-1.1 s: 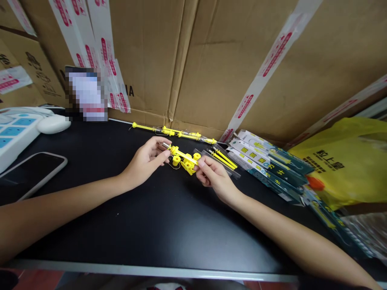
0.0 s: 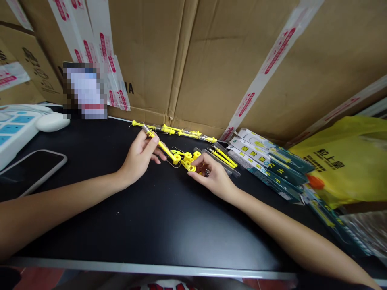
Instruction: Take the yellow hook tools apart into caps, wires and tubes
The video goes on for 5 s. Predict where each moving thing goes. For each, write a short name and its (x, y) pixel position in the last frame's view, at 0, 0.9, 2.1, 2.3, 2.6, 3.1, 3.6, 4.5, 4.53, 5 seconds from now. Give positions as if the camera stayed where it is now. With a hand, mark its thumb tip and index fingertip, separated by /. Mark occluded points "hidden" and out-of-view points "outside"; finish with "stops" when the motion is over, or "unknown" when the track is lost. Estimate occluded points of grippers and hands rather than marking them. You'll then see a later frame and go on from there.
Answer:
yellow hook tool with clear tube: (192, 135) (192, 135) (192, 135) (192, 135) (192, 135) (186, 132) (197, 128) (198, 131) (198, 131) hidden
thin yellow rod with metal tip: (162, 146) (178, 164) (226, 157) (226, 157) hidden hidden hidden hidden hidden hidden
small yellow end cap: (214, 140) (214, 140) (214, 140) (214, 140) (216, 137) (219, 131) (223, 126) (225, 132) (224, 132) (235, 136)
left hand: (162, 137)/(158, 140) (183, 167)/(184, 164) (176, 163)/(178, 165) (176, 164)/(179, 166) (176, 167)/(180, 169) (176, 168)/(180, 170) (173, 168)/(179, 168) (166, 131)/(168, 126) (165, 131)/(167, 126) (166, 123)/(167, 119)
right hand: (189, 173)/(193, 168) (184, 178)/(187, 183) (226, 155)/(230, 157) (220, 144)/(222, 143) (208, 141)/(209, 137) (211, 139)/(209, 137) (217, 130)/(214, 127) (218, 134)/(216, 131) (218, 134)/(216, 131) (221, 138)/(218, 133)

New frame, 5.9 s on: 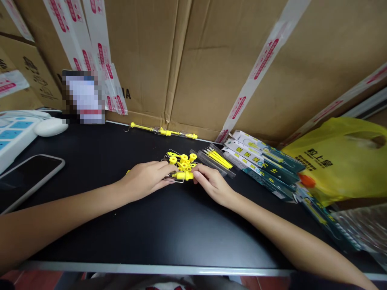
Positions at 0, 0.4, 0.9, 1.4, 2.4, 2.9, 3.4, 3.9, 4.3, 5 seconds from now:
small yellow end cap: (193, 176) (192, 180) (193, 182) (192, 183) (192, 181) (190, 186) (192, 181) (191, 181) (190, 185) (191, 181)
left hand: (172, 182)/(177, 173) (173, 183)/(178, 173) (173, 184)/(175, 177) (173, 185)/(175, 177) (172, 183)/(175, 174) (172, 185)/(171, 178) (173, 183)/(175, 173) (172, 184)/(173, 174) (172, 185)/(173, 176) (172, 183)/(175, 173)
right hand: (194, 174)/(193, 181) (192, 178)/(194, 187) (191, 183)/(194, 186) (189, 185)/(192, 189) (191, 181)/(195, 189) (189, 189)/(190, 188) (193, 181)/(194, 185) (189, 186)/(192, 186) stops

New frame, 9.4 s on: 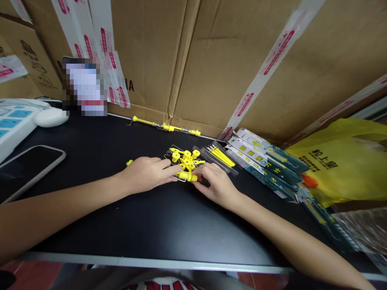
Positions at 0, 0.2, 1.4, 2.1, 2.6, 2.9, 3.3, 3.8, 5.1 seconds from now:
yellow hook tool with clear tube: (169, 172) (168, 171) (168, 170) (168, 171) (168, 170) (168, 171) (168, 171) (168, 170) (165, 159)
left hand: (175, 178)/(179, 169) (175, 178)/(179, 168) (175, 177)/(179, 167) (174, 176)/(178, 167) (175, 177)/(178, 167) (174, 177)/(178, 167) (175, 176)/(178, 167) (174, 176)/(177, 166) (168, 163)/(173, 148)
right hand: (193, 181)/(194, 179) (193, 182)/(196, 175) (195, 176)/(196, 181) (195, 176)/(195, 180) (192, 182)/(195, 175) (194, 177)/(194, 177) (193, 181)/(194, 175) (193, 179)/(194, 175) (167, 159)/(168, 154)

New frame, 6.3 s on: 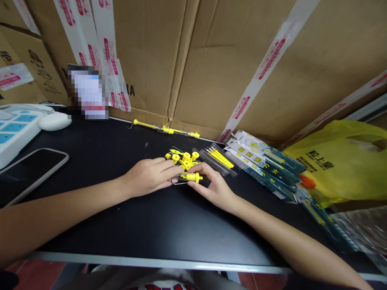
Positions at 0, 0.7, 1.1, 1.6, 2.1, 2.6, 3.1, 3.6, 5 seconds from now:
yellow hook tool with clear tube: (171, 176) (164, 185) (162, 190) (170, 179) (170, 169) (170, 169) (174, 177) (173, 178) (176, 183)
left hand: (174, 179)/(182, 172) (145, 143)/(147, 142) (177, 151)/(180, 150) (192, 176)/(192, 179) (184, 161)/(191, 154) (188, 173)/(197, 158) (188, 177)/(196, 163) (186, 177)/(194, 165) (194, 181)/(186, 186)
right hand: (190, 183)/(188, 174) (187, 192)/(185, 184) (185, 197)/(184, 189) (191, 182)/(187, 174) (194, 178)/(192, 180) (191, 182)/(187, 178) (190, 184)/(192, 187) (190, 186)/(195, 191) (194, 181)/(194, 179)

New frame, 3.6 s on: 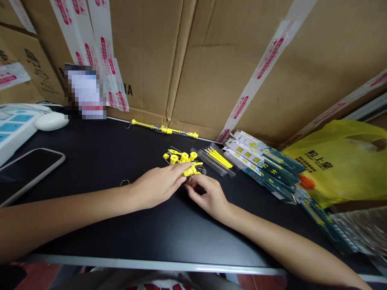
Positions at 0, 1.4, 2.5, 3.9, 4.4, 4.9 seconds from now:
left hand: (183, 178)/(192, 166) (191, 182)/(183, 187) (191, 181)/(188, 178) (188, 180)/(199, 162) (188, 181)/(199, 160) (185, 179)/(195, 163)
right hand: (188, 187)/(192, 192) (192, 182)/(191, 180) (191, 175)/(191, 177) (188, 176)/(188, 177) (187, 175)/(185, 176) (185, 175)/(182, 171)

